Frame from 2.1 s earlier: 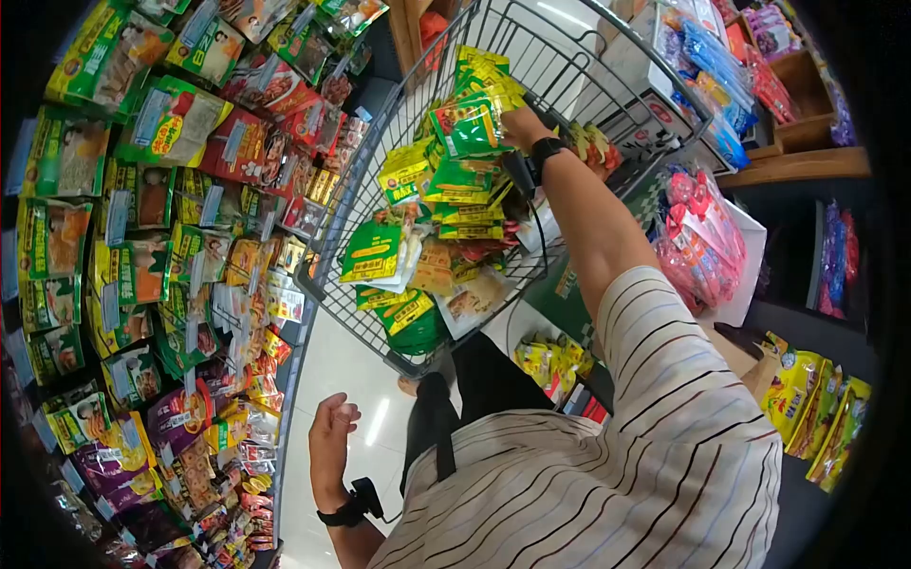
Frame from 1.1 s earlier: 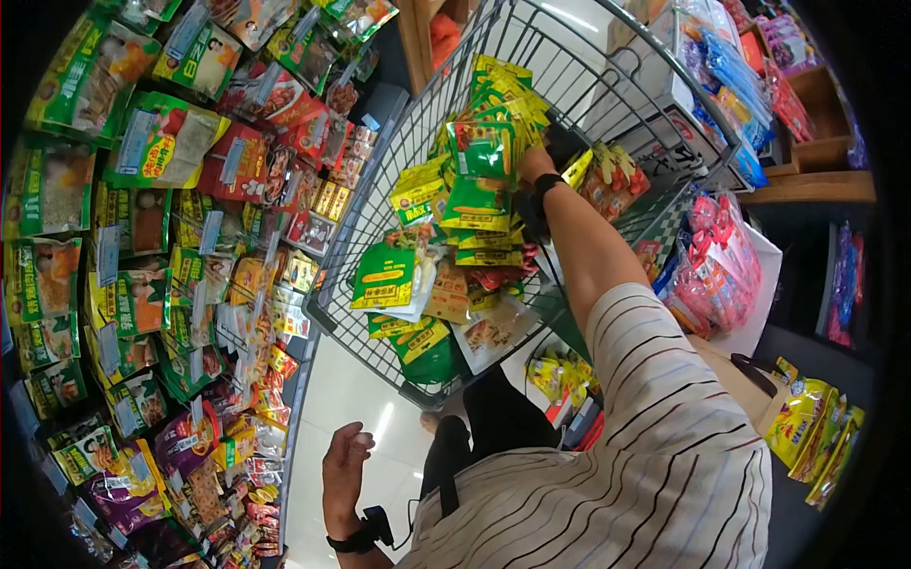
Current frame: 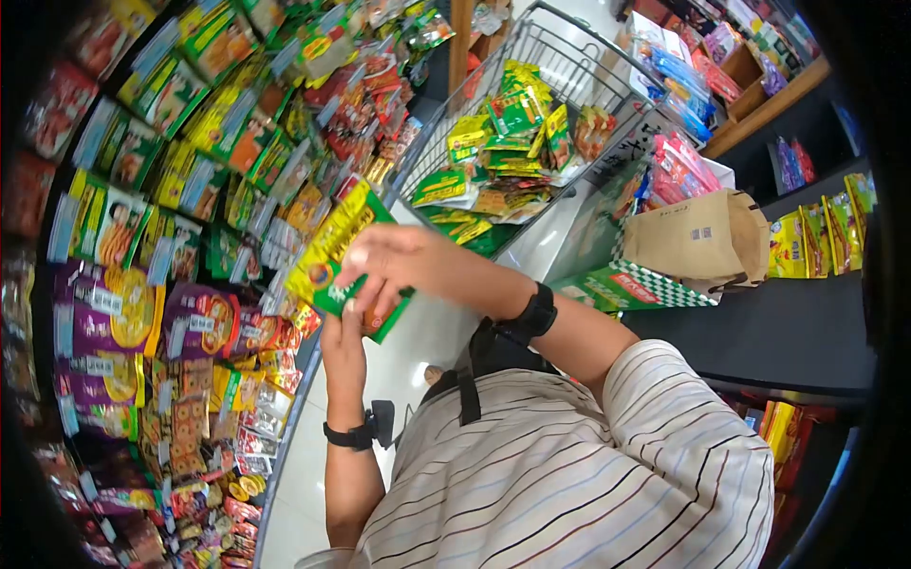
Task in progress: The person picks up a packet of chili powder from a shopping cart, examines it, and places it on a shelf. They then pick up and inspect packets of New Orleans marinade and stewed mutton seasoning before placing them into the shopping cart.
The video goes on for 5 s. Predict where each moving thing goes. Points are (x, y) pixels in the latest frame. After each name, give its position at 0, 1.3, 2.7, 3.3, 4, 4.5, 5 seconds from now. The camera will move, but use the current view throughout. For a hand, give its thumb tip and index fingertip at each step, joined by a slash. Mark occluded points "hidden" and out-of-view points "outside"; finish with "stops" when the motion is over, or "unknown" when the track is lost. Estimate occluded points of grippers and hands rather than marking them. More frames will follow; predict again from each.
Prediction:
green and yellow chili powder packet: (349, 263) (292, 355) (364, 279) (413, 213) (421, 196) (424, 194) (357, 178)
left hand: (353, 301)/(354, 283) (300, 394)/(299, 369) (363, 320)/(355, 303) (409, 247)/(400, 236) (419, 227)/(406, 218) (403, 221)/(401, 215) (339, 195)/(337, 186)
right hand: (361, 252)/(357, 268) (337, 336)/(345, 346) (397, 287)/(392, 280) (448, 213)/(437, 213) (453, 186)/(442, 190) (458, 182)/(449, 191) (383, 164)/(392, 175)

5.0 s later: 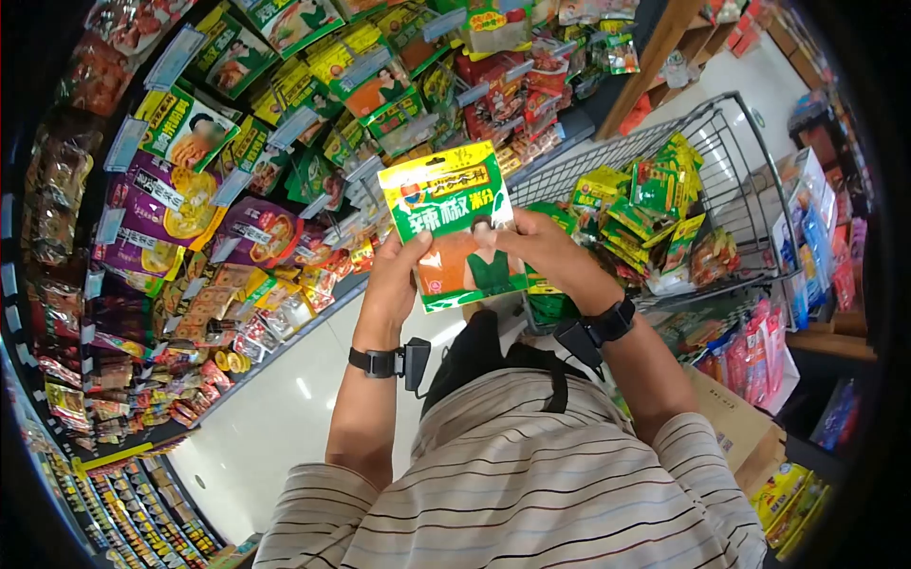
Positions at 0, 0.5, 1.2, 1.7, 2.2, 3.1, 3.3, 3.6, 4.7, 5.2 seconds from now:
green and yellow chili powder packet: (454, 226) (374, 170) (377, 146) (389, 131) (351, 153) (370, 147) (367, 145) (368, 150) (376, 165) (374, 140)
left hand: (427, 235)/(432, 217) (355, 178)/(362, 170) (359, 150)/(369, 142) (379, 146)/(392, 148) (363, 149)/(411, 137) (384, 143)/(433, 140) (384, 143)/(428, 140) (366, 154)/(392, 150) (385, 170)/(397, 170) (360, 158)/(371, 161)
right hand: (486, 234)/(491, 242) (427, 151)/(428, 147) (415, 105)/(417, 104) (400, 124)/(402, 129) (349, 229)/(339, 214) (370, 219)/(361, 206) (369, 216)/(363, 203) (369, 171)/(377, 161) (431, 150)/(418, 169) (414, 166)/(412, 168)

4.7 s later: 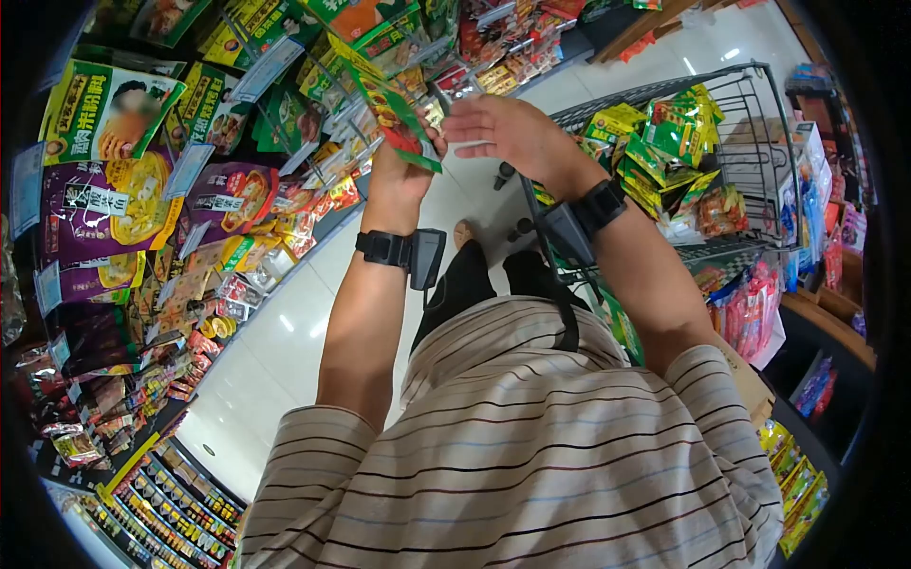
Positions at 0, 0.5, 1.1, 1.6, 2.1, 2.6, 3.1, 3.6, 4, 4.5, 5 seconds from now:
green and yellow chili powder packet: (387, 107) (395, 88) (392, 58) (393, 40) (388, 40) (355, 21) outside (390, 38) stops
left hand: (398, 112)/(415, 110) (364, 98)/(378, 100) (336, 62)/(338, 63) (330, 39)/(337, 42) (332, 40)/(337, 41) (328, 16)/(330, 16) (324, 2)/(303, 7) (337, 15)/(314, 16) (483, 111)/(477, 102) (562, 174)/(552, 176) (597, 200)/(581, 203)
right hand: (477, 93)/(451, 114) (462, 119)/(449, 116) outside outside outside outside outside (405, 22)/(396, 23) (595, 154)/(580, 159) (665, 203)/(650, 199) (696, 178)/(685, 174)

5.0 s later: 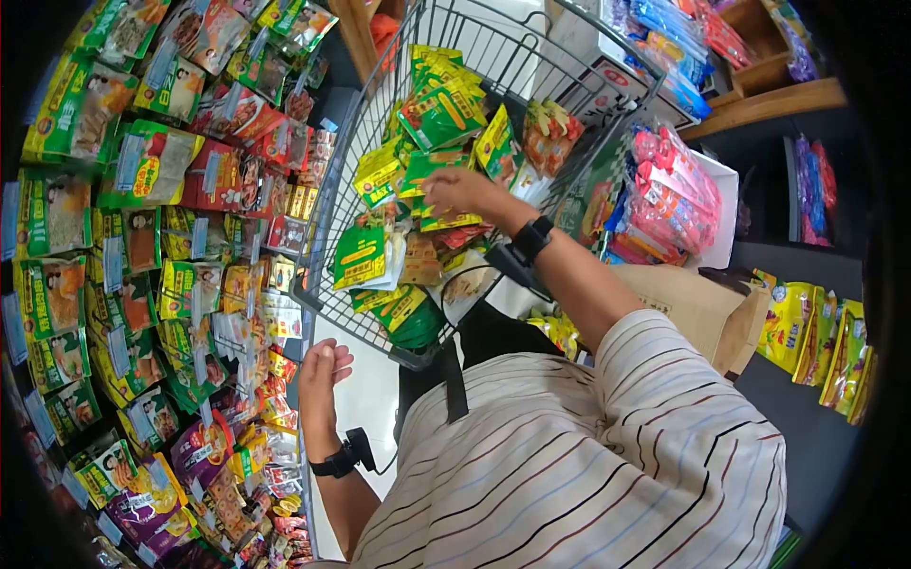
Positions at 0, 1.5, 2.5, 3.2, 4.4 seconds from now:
green seasoning packet with orange stripe: (438, 117) (438, 117) (431, 110) (431, 108) (418, 119)
left hand: (326, 347)/(334, 343) (356, 305)/(361, 310) (372, 290)/(375, 295) stops
right hand: (430, 189)/(424, 192) (465, 86)/(472, 87) (449, 97)/(457, 88) (451, 95)/(465, 90) (448, 102)/(455, 108)

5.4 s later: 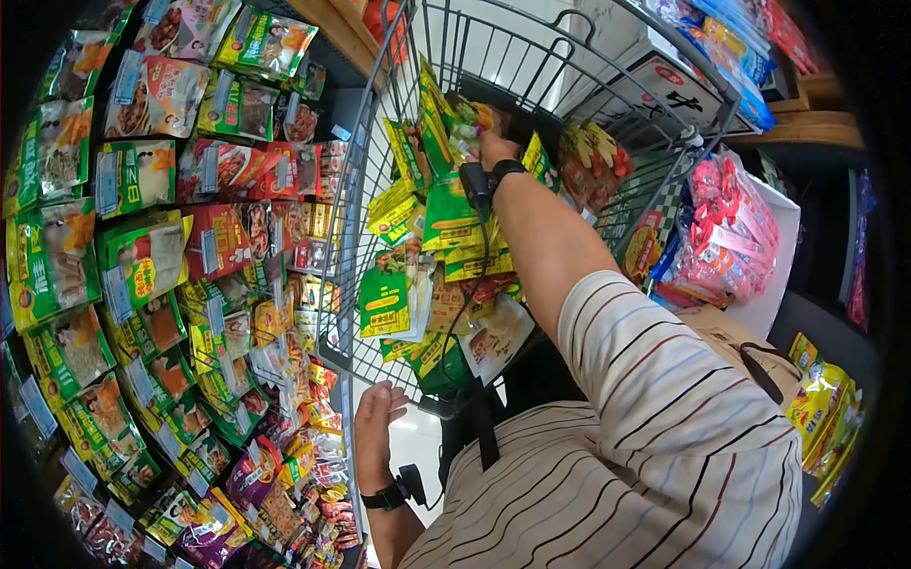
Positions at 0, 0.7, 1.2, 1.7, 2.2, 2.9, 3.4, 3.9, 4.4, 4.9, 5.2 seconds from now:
lime green New Orleans marinade packet: (477, 125) (466, 112) (470, 120) (333, 363) (283, 525) (286, 544) (280, 542) outside outside stops
left hand: (381, 390)/(391, 385) (385, 403)/(395, 397) (386, 424)/(394, 413) (368, 435)/(313, 412) (308, 538)/(299, 516) (307, 553)/(297, 536) (299, 551)/(291, 535) outside/(298, 564) outside outside outside
right hand: (479, 130)/(493, 136) (471, 115)/(475, 112) (472, 110)/(480, 111) (353, 386)/(361, 371) (304, 540)/(298, 520) (306, 549)/(304, 542) (294, 546)/(297, 542) outside/(293, 568) outside stops

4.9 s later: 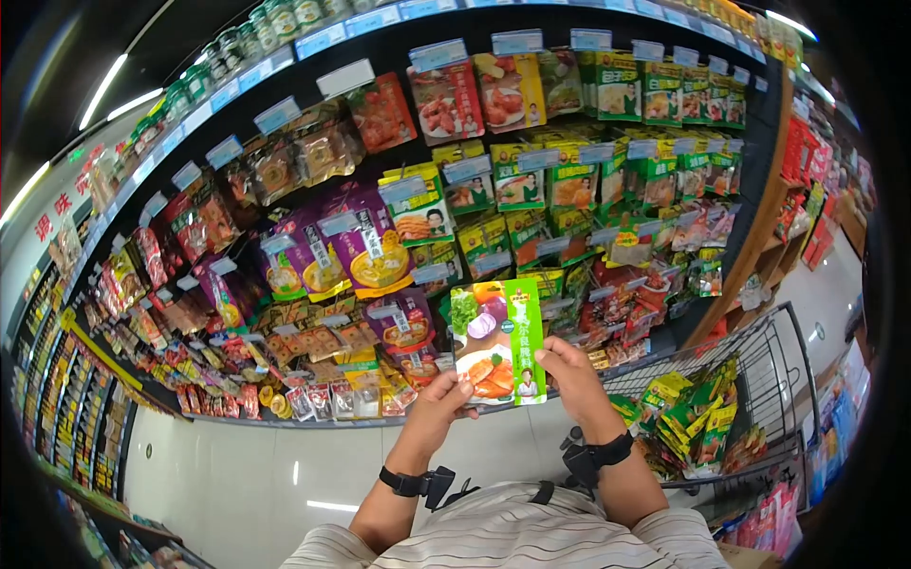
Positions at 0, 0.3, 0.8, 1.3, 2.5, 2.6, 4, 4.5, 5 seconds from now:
lime green New Orleans marinade packet: (498, 341) (481, 349) (555, 292) (542, 250) (536, 208) (540, 210) (581, 183) (595, 179) (594, 180)
left hand: (466, 384)/(474, 375) (456, 393)/(464, 379) (522, 337)/(527, 330) (504, 280)/(515, 282) (501, 207)/(516, 213) (507, 208)/(521, 213) (549, 178)/(557, 188) (579, 203)/(580, 206) (580, 205)/(580, 205)
right hand: (539, 353)/(530, 353) (522, 357)/(514, 362) (599, 307)/(588, 311) (583, 267)/(573, 272) (577, 218)/(570, 221) (582, 218)/(574, 220) (615, 188)/(607, 194) (627, 186)/(618, 187) (626, 189)/(618, 190)

